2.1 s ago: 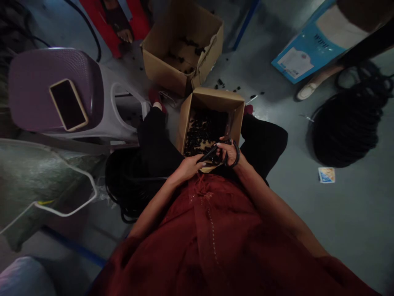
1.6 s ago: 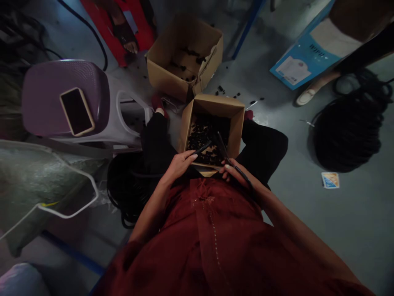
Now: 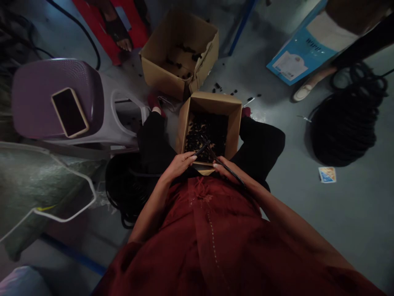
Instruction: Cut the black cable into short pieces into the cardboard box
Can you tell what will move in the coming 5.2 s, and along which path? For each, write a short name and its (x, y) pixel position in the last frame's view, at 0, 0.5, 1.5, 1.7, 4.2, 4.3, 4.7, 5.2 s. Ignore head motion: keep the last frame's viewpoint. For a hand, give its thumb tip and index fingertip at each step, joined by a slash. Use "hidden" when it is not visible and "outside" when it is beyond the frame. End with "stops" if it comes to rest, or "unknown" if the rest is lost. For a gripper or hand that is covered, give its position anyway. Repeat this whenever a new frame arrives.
large black scissors: (217, 160) (219, 163) (224, 153) (221, 148) (256, 132) (247, 133) (237, 136) (225, 154)
black cable: (198, 153) (199, 155) (200, 158) (203, 158) (180, 178) (183, 160) (210, 150) (190, 140)
left hand: (196, 157)/(199, 157) (197, 159)/(197, 162) (198, 162)/(200, 163) (201, 164)/(204, 163) (120, 194)/(123, 191) (139, 178)/(142, 174) (208, 156)/(209, 147) (184, 148)/(187, 143)
right hand: (214, 166)/(213, 164) (217, 169)/(216, 167) (220, 160)/(221, 160) (215, 155)/(216, 153) (241, 142)/(247, 135) (233, 141)/(240, 136) (224, 143)/(229, 137) (222, 165)/(222, 157)

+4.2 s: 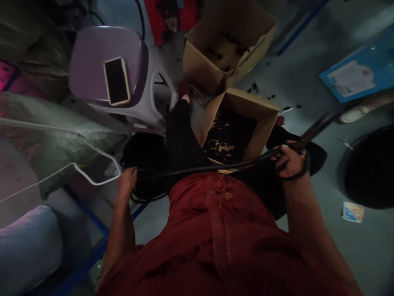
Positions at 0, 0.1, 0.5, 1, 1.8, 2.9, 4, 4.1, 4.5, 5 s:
large black scissors: (304, 141) (293, 141) (280, 141) (259, 157) (250, 159) (247, 163) (256, 160) (257, 159) (254, 164) (249, 167)
black cable: (203, 169) (212, 152) (243, 149) (226, 134) (231, 144) (232, 147) (233, 150) (235, 150) (232, 148) (231, 148)
left hand: (142, 168)/(144, 167) (164, 158)/(167, 155) (241, 154)/(242, 146) (219, 139)/(221, 136) (225, 148)/(227, 144) (228, 152)/(231, 150) (230, 154)/(233, 152) (231, 154)/(233, 152) (229, 153)/(232, 150) (228, 152)/(230, 147)
right hand: (282, 149)/(290, 143) (273, 145)/(281, 142) (263, 145)/(268, 141) (253, 167)/(253, 159) (243, 167)/(244, 156) (240, 167)/(241, 160) unknown

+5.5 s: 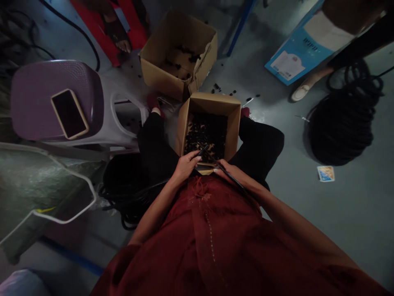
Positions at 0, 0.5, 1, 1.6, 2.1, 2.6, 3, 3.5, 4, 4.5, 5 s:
large black scissors: (219, 165) (219, 166) (219, 167) (218, 165) (215, 152) (229, 142) (230, 139) (228, 143) (220, 159) (220, 162) (218, 164)
black cable: (201, 153) (203, 154) (203, 155) (203, 155) (205, 159) (208, 156) (213, 154) (205, 147) (201, 147) (199, 153) (198, 156)
left hand: (200, 157)/(202, 151) (200, 159)/(204, 155) (201, 159)/(204, 155) (200, 158)/(203, 155) (206, 161)/(208, 157) (203, 163)/(206, 166) (211, 162)/(212, 168) (202, 154)/(205, 149) (198, 153)/(201, 148) (196, 157)/(199, 153) (195, 160)/(199, 156)
right hand: (214, 171)/(213, 165) (214, 170)/(213, 165) (217, 172)/(216, 169) (217, 168)/(216, 168) (209, 158)/(211, 156) (219, 147)/(222, 141) (220, 144)/(222, 138) (219, 147)/(221, 144) (218, 168)/(217, 163) (218, 170)/(215, 163) (214, 170)/(212, 164)

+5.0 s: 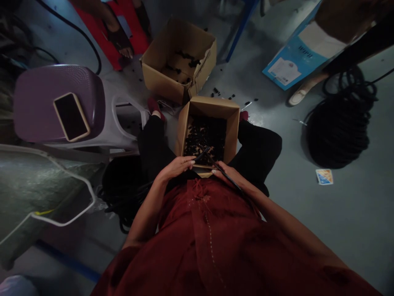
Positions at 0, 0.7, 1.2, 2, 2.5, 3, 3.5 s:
large black scissors: (217, 167) (222, 169) (223, 169) (224, 172) stops
black cable: (198, 159) (204, 158) (212, 162) (210, 165) (210, 166) (209, 165) (210, 168)
left hand: (195, 162)/(198, 159) (202, 163)/(204, 165) (214, 160)/(213, 166) (210, 168)/(207, 175) stops
right hand: (213, 173)/(212, 167) (222, 176)/(219, 173) (224, 178)/(221, 174) stops

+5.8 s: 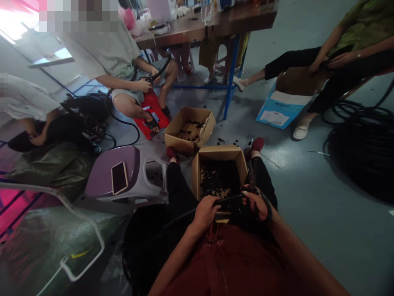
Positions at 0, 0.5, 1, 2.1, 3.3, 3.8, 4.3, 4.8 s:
large black scissors: (253, 187) (250, 190) (242, 192) hidden (232, 207) stops
black cable: (225, 200) (222, 198) (219, 201) (216, 199) (200, 189) stops
left hand: (218, 206)/(220, 200) (213, 203)/(215, 196) (211, 204)/(214, 196) (210, 201)/(212, 197) (196, 187)/(199, 187) (197, 187)/(200, 187) (206, 191)/(205, 188) (209, 193)/(207, 187)
right hand: (243, 193)/(246, 186) (240, 196)/(242, 188) (234, 201)/(234, 191) unknown

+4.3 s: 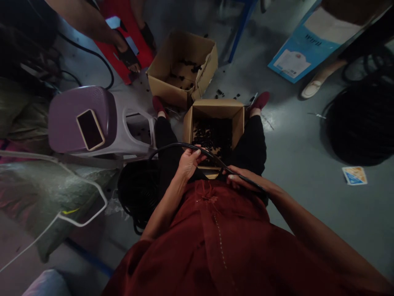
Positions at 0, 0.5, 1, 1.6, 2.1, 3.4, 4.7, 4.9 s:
large black scissors: (227, 169) (224, 168) (224, 170) (223, 169) (223, 170) (222, 174) (231, 170) (255, 162)
black cable: (194, 147) (195, 146) (194, 147) (195, 147) (195, 148) (186, 148) (196, 166) (188, 158)
left hand: (200, 150)/(199, 147) (203, 152)/(201, 146) (203, 153)/(201, 147) (204, 154)/(202, 145) (200, 151)/(200, 145) (190, 147)/(188, 148) (195, 164)/(195, 170) (184, 158)/(184, 164)
right hand: (228, 177)/(223, 175) (226, 177)/(225, 179) (226, 178)/(227, 181) (223, 175)/(225, 179) (224, 178)/(226, 181) (224, 183)/(228, 183) (239, 178)/(240, 169) (249, 169)/(253, 165)

